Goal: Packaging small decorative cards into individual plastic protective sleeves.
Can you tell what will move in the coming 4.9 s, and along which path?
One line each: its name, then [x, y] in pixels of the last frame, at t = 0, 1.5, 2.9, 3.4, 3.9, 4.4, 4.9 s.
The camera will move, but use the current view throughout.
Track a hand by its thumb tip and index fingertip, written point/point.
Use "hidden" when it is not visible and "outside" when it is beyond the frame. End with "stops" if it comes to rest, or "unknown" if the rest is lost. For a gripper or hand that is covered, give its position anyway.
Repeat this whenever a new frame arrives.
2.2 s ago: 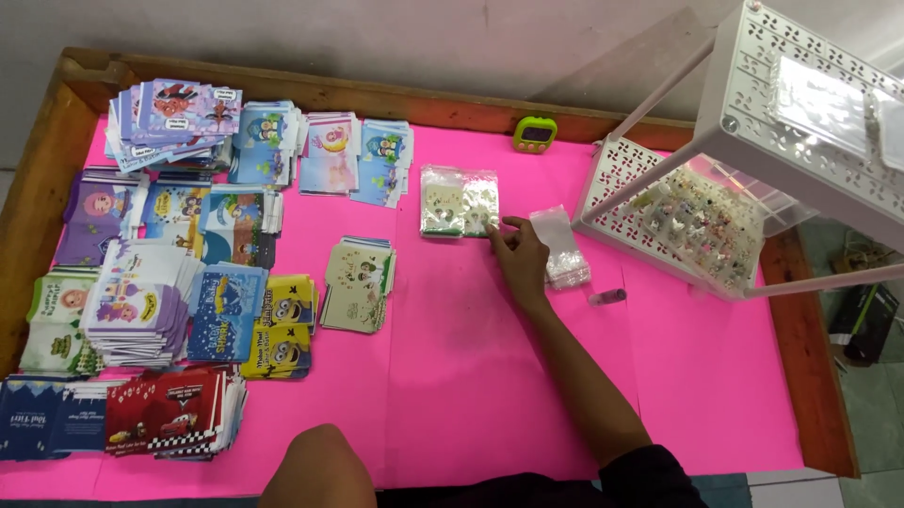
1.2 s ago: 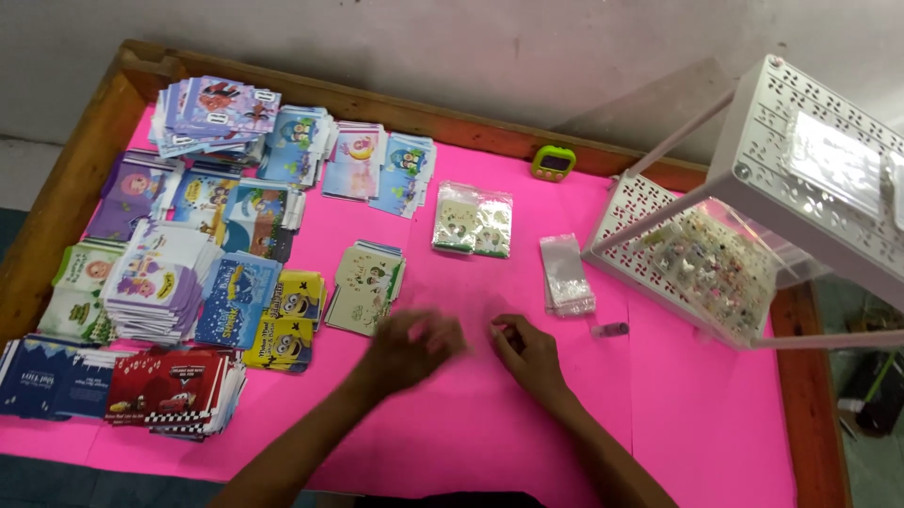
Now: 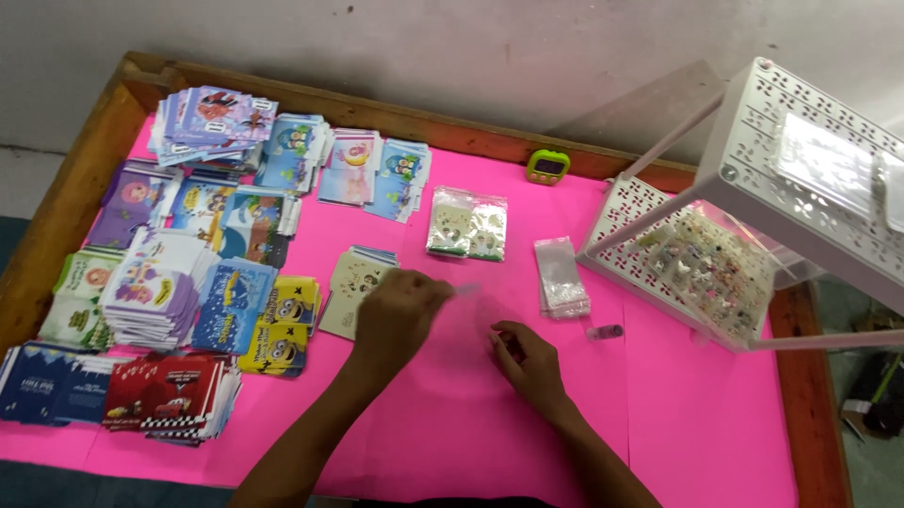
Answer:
green paper card with white back: [449, 292] [463, 328] stops
small purple glue stick: [605, 332] [510, 352] [496, 333] [495, 330] [504, 346] [492, 366] [497, 358]
left hand: [446, 293]/[442, 294] [457, 348]/[465, 329] [457, 348]/[464, 329] [456, 348]/[465, 329] [456, 348]/[465, 328] [458, 348]/[465, 317] [460, 349]/[455, 319]
right hand: [496, 335]/[497, 327] [492, 352]/[501, 344] [482, 329]/[490, 326] [480, 326]/[488, 321] [490, 343]/[497, 338] [475, 365]/[484, 358] [482, 356]/[490, 350]

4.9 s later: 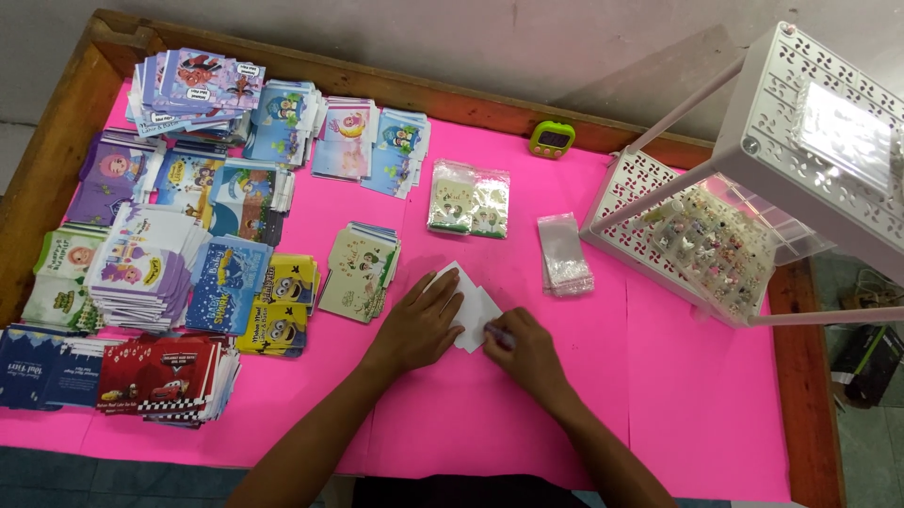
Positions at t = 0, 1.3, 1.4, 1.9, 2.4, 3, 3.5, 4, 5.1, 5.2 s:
small purple glue stick: [500, 336] [495, 344] [481, 354] [492, 344] [497, 307] [488, 296] [492, 342] [504, 337] [489, 298] [486, 296]
right hand: [486, 335]/[494, 329] [485, 342]/[492, 336] [471, 353]/[477, 348] [481, 343]/[486, 337] [486, 305]/[493, 301] [479, 294]/[485, 291] [486, 343]/[491, 337] [492, 335]/[499, 331] [479, 296]/[487, 293] [477, 293]/[485, 291]

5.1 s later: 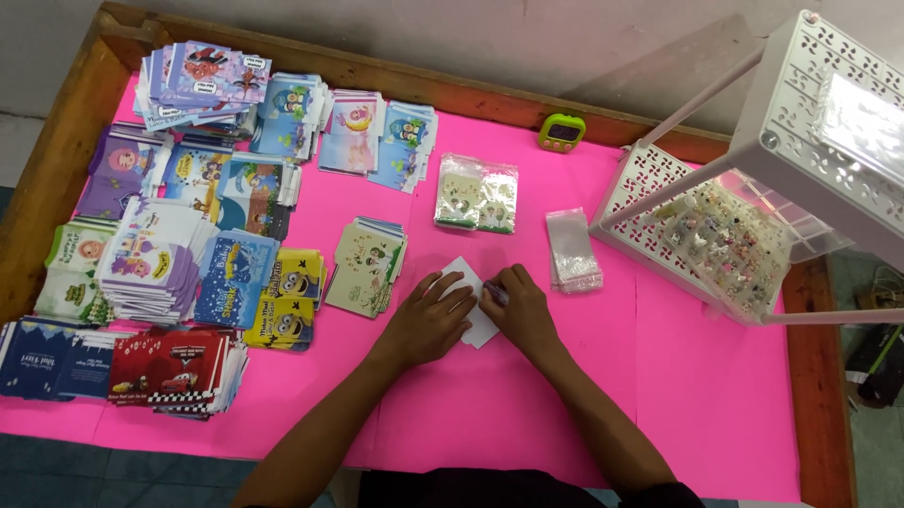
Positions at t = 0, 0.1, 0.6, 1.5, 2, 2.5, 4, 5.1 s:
small purple glue stick: [497, 294] [495, 291] [496, 345] [508, 314] [507, 304] [509, 311] [506, 306] [502, 345]
right hand: [488, 291]/[495, 288] [485, 289]/[493, 286] [488, 343]/[493, 338] [497, 314]/[505, 309] [494, 303]/[503, 298] [499, 309]/[507, 304] [493, 304]/[503, 299] [487, 344]/[496, 335]

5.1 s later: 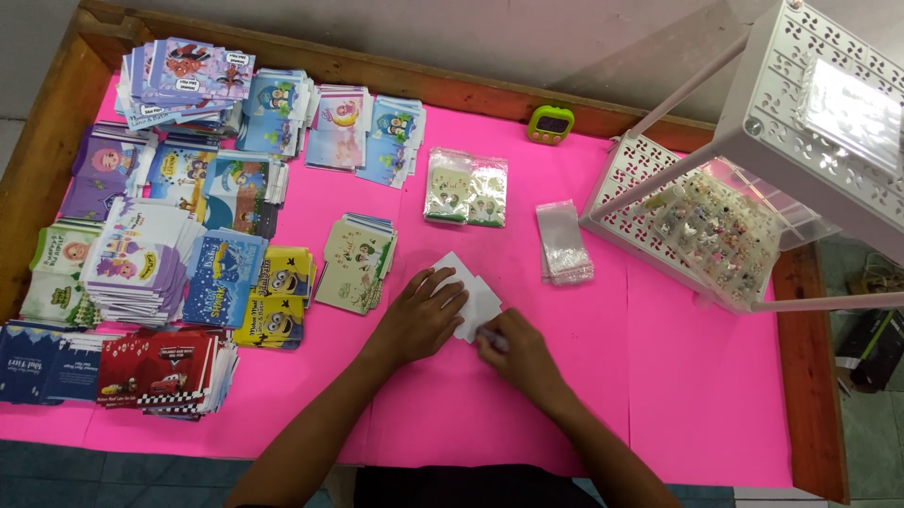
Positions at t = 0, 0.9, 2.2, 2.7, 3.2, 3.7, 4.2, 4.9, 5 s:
small purple glue stick: [493, 339] [494, 299] [486, 343] [480, 357] [587, 312] [608, 298] stops
left hand: [461, 317]/[465, 296] [460, 318]/[465, 296] [460, 319]/[464, 297] [462, 319]/[467, 297] [465, 326]/[472, 299] [473, 356]/[473, 305] [468, 342]/[471, 305] [465, 329]/[473, 304] [465, 329]/[474, 304]
right hand: [478, 338]/[487, 329] [484, 297]/[492, 293] [473, 341]/[481, 334] [468, 352]/[472, 343] [559, 305]/[568, 292] [592, 297]/[616, 294] [583, 310]/[619, 306] [492, 317]/[500, 314] [491, 316]/[500, 314]

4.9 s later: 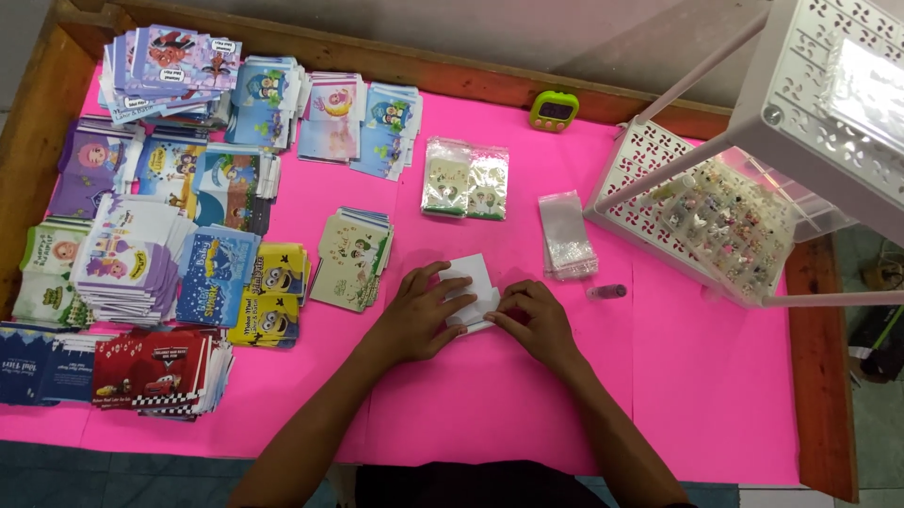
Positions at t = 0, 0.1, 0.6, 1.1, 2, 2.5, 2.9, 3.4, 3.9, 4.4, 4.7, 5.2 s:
left hand: [463, 328]/[472, 301] [463, 328]/[472, 302] [468, 328]/[474, 297] [467, 328]/[477, 298] [471, 330]/[476, 328] stops

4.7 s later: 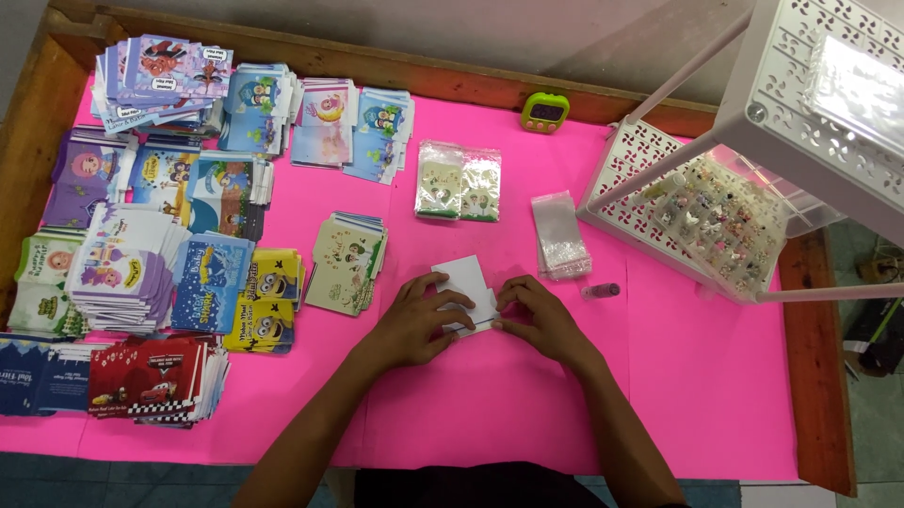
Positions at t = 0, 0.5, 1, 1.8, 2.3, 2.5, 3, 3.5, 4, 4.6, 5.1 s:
right hand: [496, 326]/[499, 311] [499, 321]/[500, 310] [460, 344]/[473, 362] [485, 335]/[496, 351] [491, 334]/[501, 351] [464, 343]/[474, 359] [451, 344]/[464, 360] [453, 346]/[468, 359] [480, 336]/[491, 350] [468, 343]/[476, 356] [486, 336]/[497, 349]

